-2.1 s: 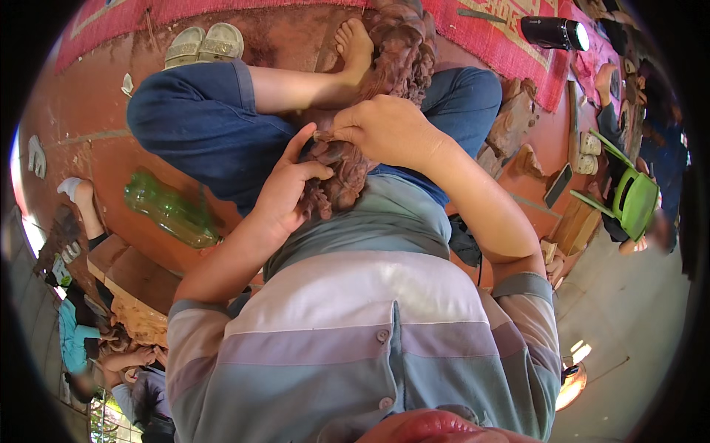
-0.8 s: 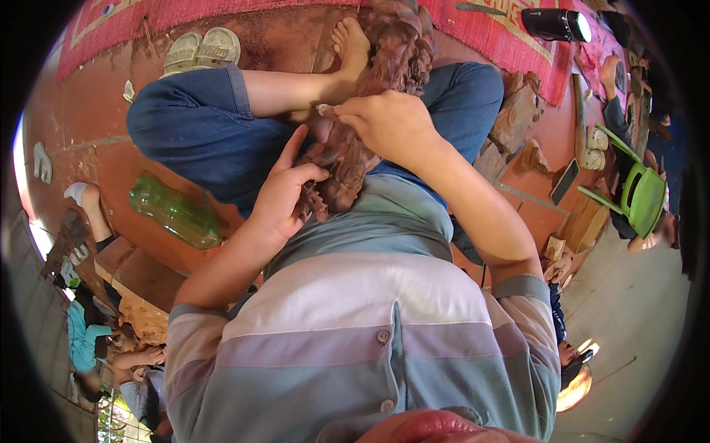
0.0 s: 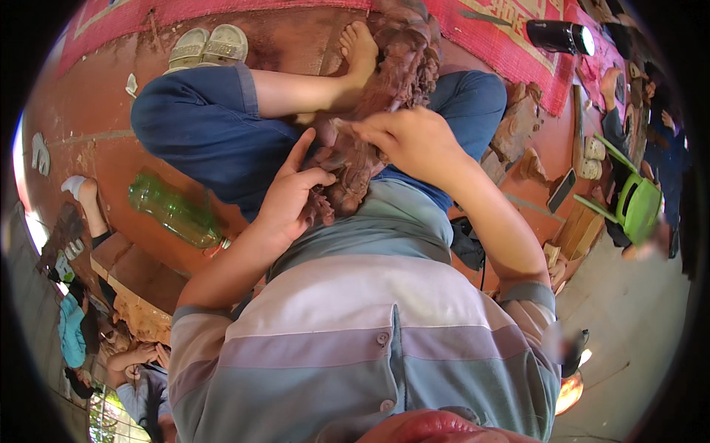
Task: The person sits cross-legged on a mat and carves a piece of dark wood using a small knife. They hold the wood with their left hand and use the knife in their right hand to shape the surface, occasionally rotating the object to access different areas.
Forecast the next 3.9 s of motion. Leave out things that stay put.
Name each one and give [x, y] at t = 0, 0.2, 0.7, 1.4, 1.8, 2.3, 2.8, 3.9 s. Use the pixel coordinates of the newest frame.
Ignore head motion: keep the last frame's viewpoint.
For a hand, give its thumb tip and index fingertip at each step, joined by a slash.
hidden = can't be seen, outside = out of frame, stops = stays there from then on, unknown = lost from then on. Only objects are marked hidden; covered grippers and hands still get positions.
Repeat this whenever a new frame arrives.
dark carved wooden statue: [376, 104] [381, 94] [375, 109] [375, 113] [381, 104] [380, 104] [383, 107] [422, 119]
small carving knife: [346, 126] [338, 120] [352, 135] [383, 184] [351, 119] [336, 116] [345, 126] [458, 163]
left hand: [329, 180]/[317, 135] [331, 181]/[320, 136] [329, 181]/[319, 136] [326, 180]/[314, 135] [323, 176]/[312, 132] [325, 175]/[318, 128] [336, 172]/[340, 132] [389, 202]/[397, 170]
right hand: [367, 135]/[364, 133] [361, 123]/[361, 128] [376, 142]/[377, 145] [401, 168]/[400, 171] [370, 135]/[368, 134] [354, 133]/[353, 129] [365, 150]/[354, 133] [467, 174]/[467, 166]

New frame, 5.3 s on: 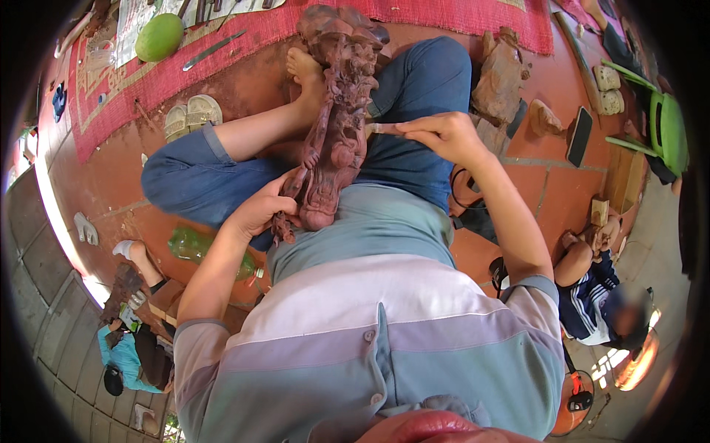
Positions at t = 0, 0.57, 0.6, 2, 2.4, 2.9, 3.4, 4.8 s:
dark carved wooden statue: [341, 115] [341, 110] [341, 110] [337, 113] [339, 113] [363, 107] stops
small carving knife: [388, 130] [327, 149] [322, 159] [355, 129] [400, 115] [432, 122] [428, 115] [413, 147]
left hand: [294, 206]/[312, 169] [297, 207]/[315, 170] [296, 207]/[314, 171] [294, 204]/[310, 164] [297, 205]/[317, 168] [335, 203]/[352, 169] stops
right hand: [400, 139]/[392, 128] [362, 149]/[354, 138] [359, 151]/[352, 140] [379, 146]/[373, 135] [410, 131]/[407, 120] [440, 130]/[437, 120] [432, 137]/[431, 125] [423, 158]/[420, 146]

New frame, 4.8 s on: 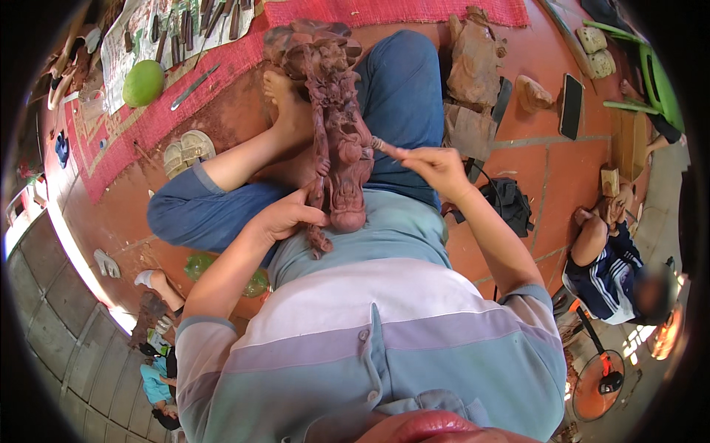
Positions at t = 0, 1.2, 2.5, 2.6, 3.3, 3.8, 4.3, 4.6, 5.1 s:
small carving knife: [392, 151] [404, 112] [350, 123] [333, 139] [334, 126] [347, 137] [392, 148] [335, 134] [339, 147]
right hand: [404, 159]/[399, 148] [416, 130]/[409, 119] [379, 142]/[374, 129] [363, 160]/[357, 148] [367, 143]/[361, 127] [375, 152]/[370, 140] [417, 145]/[410, 140] [370, 149]/[366, 135] [375, 155]/[369, 146]

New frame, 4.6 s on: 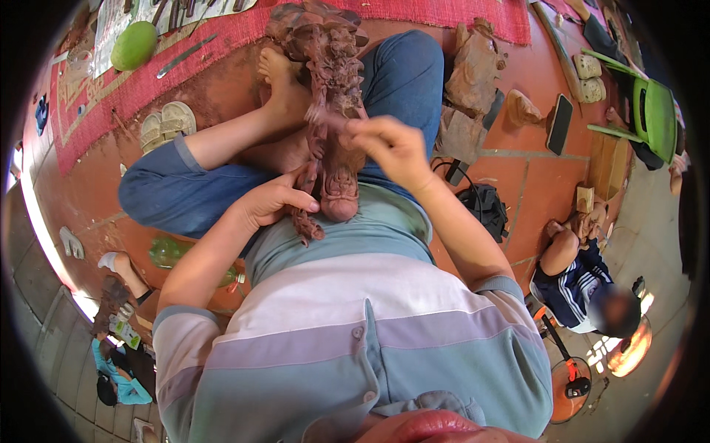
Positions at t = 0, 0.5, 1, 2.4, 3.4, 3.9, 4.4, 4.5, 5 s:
dark carved wooden statue: [335, 106] [337, 105] [336, 108] [305, 118] [303, 119] [304, 119] [306, 116] stops
small carving knife: [334, 121] [335, 135] [429, 117] [472, 89] [334, 134] [287, 155] [284, 166] [311, 155] [339, 146]
left hand: [313, 209]/[329, 173] [313, 210]/[332, 171] [312, 206]/[326, 172] [257, 179]/[264, 152] [274, 135]/[292, 126] [277, 136]/[302, 138] [278, 132]/[304, 139] [276, 137]/[300, 143] [279, 138]/[298, 145]
right hand: [368, 140]/[366, 126] [371, 147]/[367, 137] [436, 139]/[431, 130] [472, 104]/[464, 94] [358, 144]/[354, 134] [332, 141]/[325, 133] [322, 156]/[313, 148] [338, 152]/[330, 144] [355, 151]/[352, 142]

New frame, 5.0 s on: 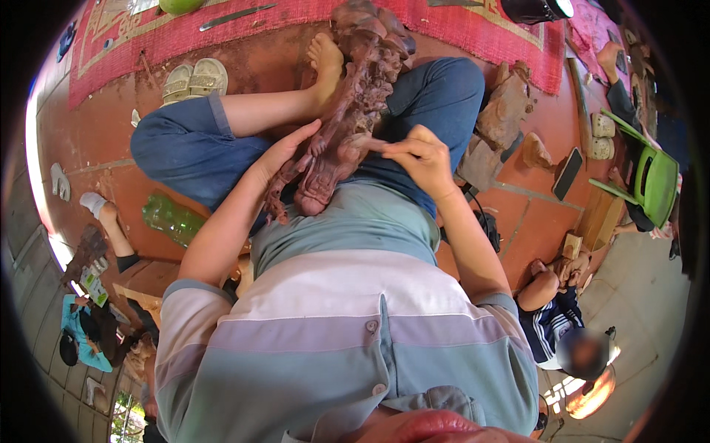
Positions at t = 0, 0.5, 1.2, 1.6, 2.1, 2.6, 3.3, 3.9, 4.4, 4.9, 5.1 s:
small carving knife: [376, 145] [392, 140] [335, 133] [398, 130] [448, 126] [451, 123] [336, 141] [347, 147] [342, 153] [333, 148] [389, 148]
left hand: [316, 123]/[332, 135] [318, 119]/[336, 131] [315, 121]/[325, 134] [311, 122]/[327, 134] [308, 122]/[318, 105] [322, 166]/[343, 145] [297, 147]/[310, 138] [298, 149]/[310, 141] [300, 153]/[312, 139] stops
right hand: [390, 154]/[390, 145] [400, 151]/[401, 141] [370, 146]/[368, 134] [409, 149]/[410, 138] [453, 142]/[456, 137] [451, 136]/[450, 121] [378, 149]/[370, 139] [375, 153]/[369, 144] [368, 159]/[363, 148] [361, 156]/[354, 146] [408, 153]/[405, 144]

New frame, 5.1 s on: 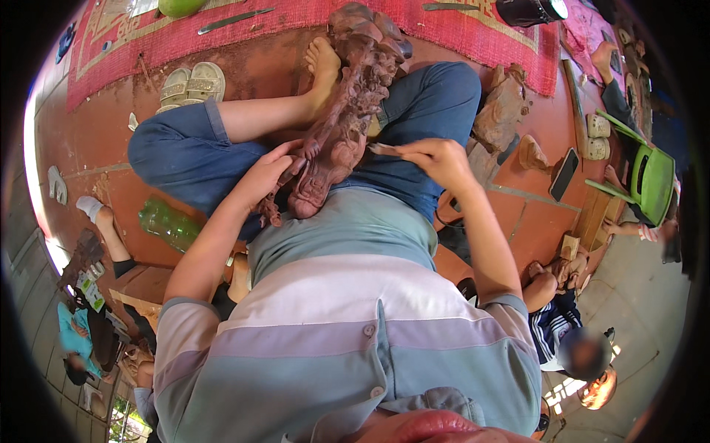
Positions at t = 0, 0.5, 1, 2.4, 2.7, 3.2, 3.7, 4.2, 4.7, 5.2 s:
dark carved wooden statue: [345, 107] [345, 109] [344, 106] [343, 112] [344, 108] [354, 109] [386, 109] [330, 105] [307, 98] [318, 105]
small carving knife: [387, 151] [347, 155] [307, 156] [320, 162] [410, 149] [414, 127] [413, 109] [387, 100] [364, 93] [390, 127]
left hand: [295, 158]/[309, 144] [294, 159]/[308, 142] [296, 158]/[308, 141] [294, 155]/[305, 143] [294, 154]/[309, 150] [315, 147]/[315, 145] [383, 143]/[389, 149] [329, 123]/[340, 129] [320, 131]/[324, 127] [341, 154]/[329, 130]
right hand: [406, 156]/[403, 147] [373, 166]/[362, 154] [342, 157]/[330, 149] [357, 164]/[345, 157] [426, 160]/[421, 148] [414, 127]/[399, 123] [420, 111]/[395, 102] [362, 89]/[348, 81] [368, 102]/[357, 91] [402, 126]/[400, 115]

